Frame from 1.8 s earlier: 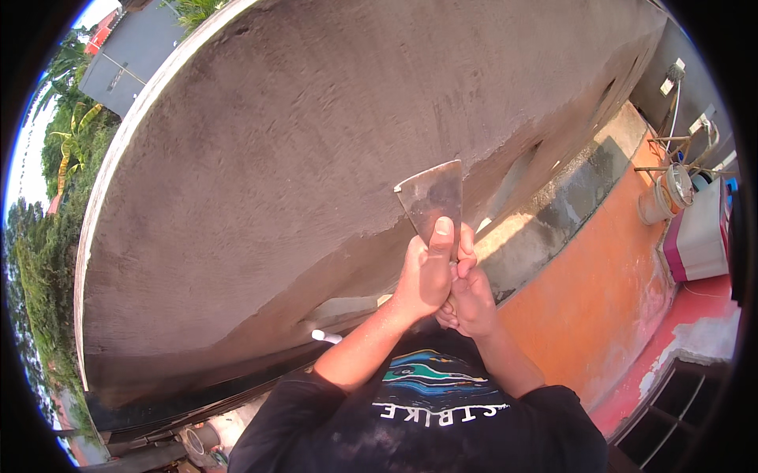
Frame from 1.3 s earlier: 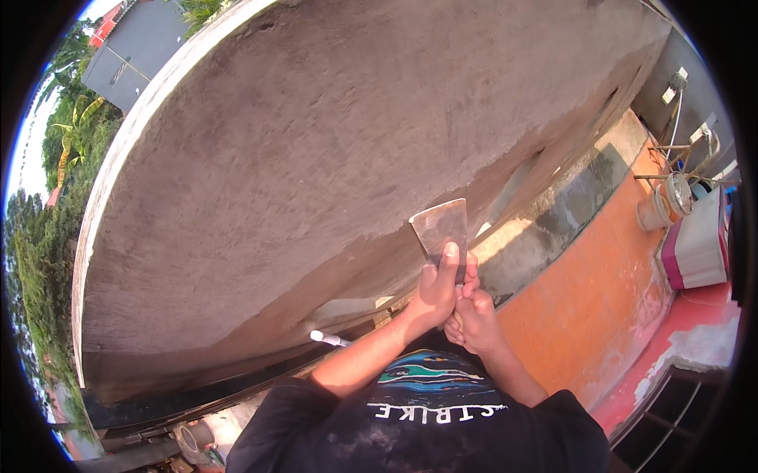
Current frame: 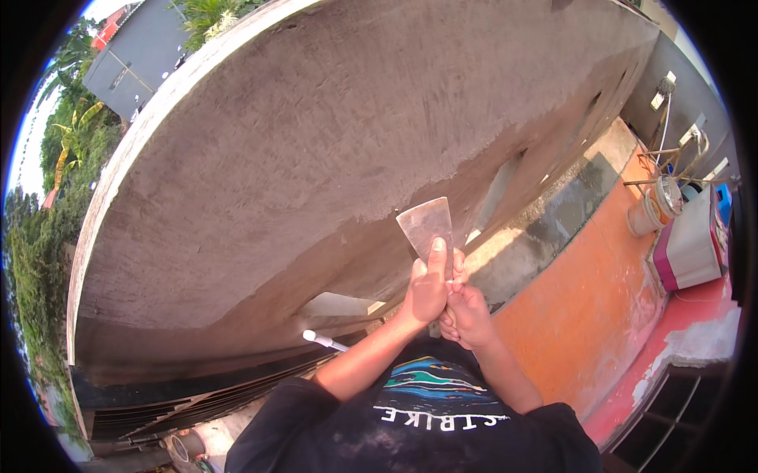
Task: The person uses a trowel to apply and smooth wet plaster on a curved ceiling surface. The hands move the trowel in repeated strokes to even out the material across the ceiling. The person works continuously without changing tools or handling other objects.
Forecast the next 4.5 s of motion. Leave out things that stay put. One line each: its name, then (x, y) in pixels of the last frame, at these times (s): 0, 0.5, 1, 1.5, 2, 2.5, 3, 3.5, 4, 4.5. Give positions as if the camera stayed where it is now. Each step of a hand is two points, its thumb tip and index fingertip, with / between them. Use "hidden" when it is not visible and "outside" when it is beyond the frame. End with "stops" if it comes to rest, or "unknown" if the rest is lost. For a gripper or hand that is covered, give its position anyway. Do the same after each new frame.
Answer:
metal putty knife: (432, 240) (451, 212) (430, 239) (436, 188) (432, 225) (427, 240) (428, 213) (428, 208) (429, 210) (419, 220)
left hand: (437, 235)/(458, 266) (459, 213)/(472, 250) (434, 236)/(452, 268) (443, 190)/(460, 235) (441, 213)/(454, 253) (435, 236)/(451, 271) (433, 210)/(453, 250) (430, 213)/(449, 252) (434, 206)/(452, 245) (423, 217)/(440, 254)
right hand: (447, 284)/(444, 301) (462, 270)/(449, 287) (442, 287)/(436, 299) (445, 256)/(439, 271) (441, 272)/(435, 284) (439, 291)/(436, 301) (440, 270)/(436, 287) (437, 270)/(432, 286) (440, 266)/(433, 282) (430, 271)/(423, 287)

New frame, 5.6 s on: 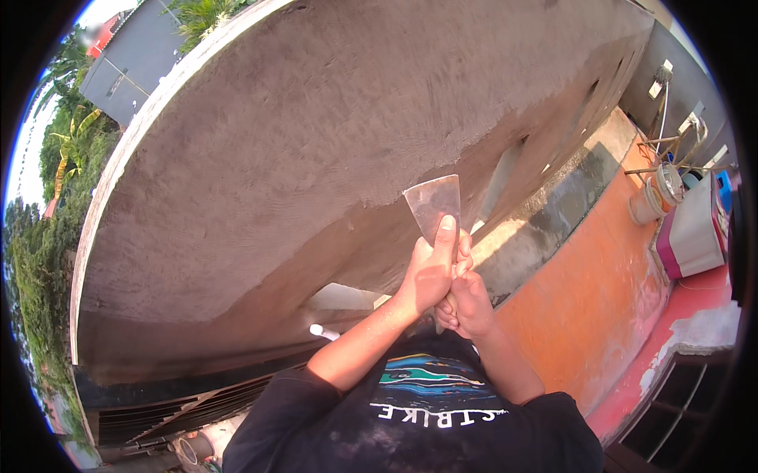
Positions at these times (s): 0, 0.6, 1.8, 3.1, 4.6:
metal putty knife: (439, 218) (437, 223) (435, 229) (430, 208) (523, 127)
left hand: (448, 211)/(463, 252) (444, 212)/(459, 250) (442, 215)/(457, 252) (439, 196)/(453, 235) (534, 128)/(547, 150)
right hand: (451, 267)/(443, 287) (447, 269)/(439, 279) (445, 270)/(435, 284) (439, 254)/(431, 270) (542, 161)/(531, 171)

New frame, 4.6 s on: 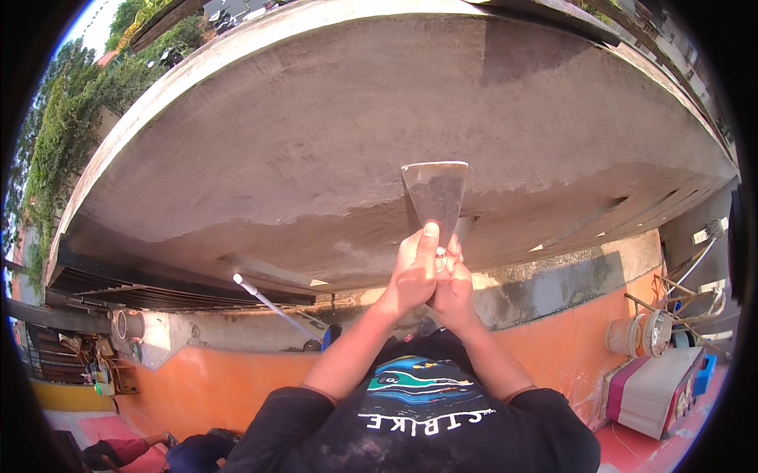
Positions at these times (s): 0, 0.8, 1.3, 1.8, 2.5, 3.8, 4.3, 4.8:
metal putty knife: (437, 210) (445, 229) (448, 224) (445, 222) (446, 228) (421, 178) (435, 293) (451, 309)
left hand: (432, 220)/(452, 246) (440, 239)/(458, 260) (441, 240)/(466, 248) (442, 234)/(461, 245) (442, 240)/(461, 253) (411, 203)/(444, 212) (435, 301)/(451, 311) (445, 323)/(458, 333)
right hand: (438, 255)/(427, 256) (448, 273)/(438, 289) (457, 269)/(446, 285) (451, 265)/(440, 279) (453, 271)/(439, 294) (442, 241)/(428, 262) (434, 329)/(427, 333) (449, 344)/(440, 347)

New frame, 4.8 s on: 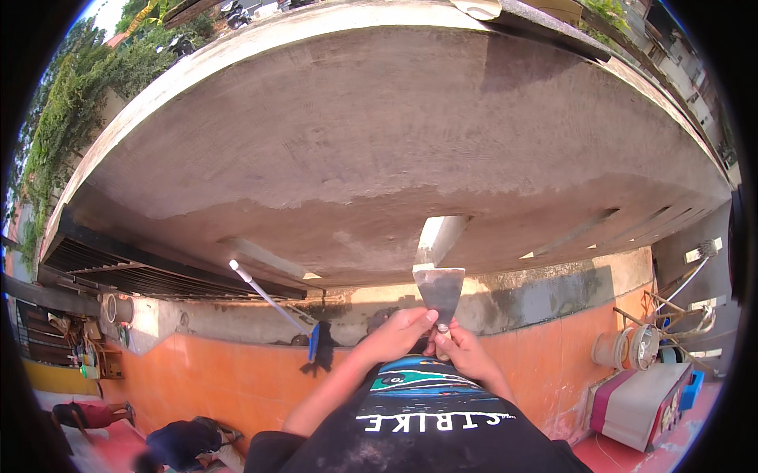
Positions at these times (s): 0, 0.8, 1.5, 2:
metal putty knife: (442, 302) (473, 230) (425, 169) (442, 235)
left hand: (435, 314)/(447, 325) (432, 255)/(447, 249) (424, 191)/(452, 213) (436, 247)/(450, 264)
right hand: (438, 336)/(430, 338) (467, 269)/(455, 277) (441, 228)/(426, 241) (436, 303)/(427, 296)

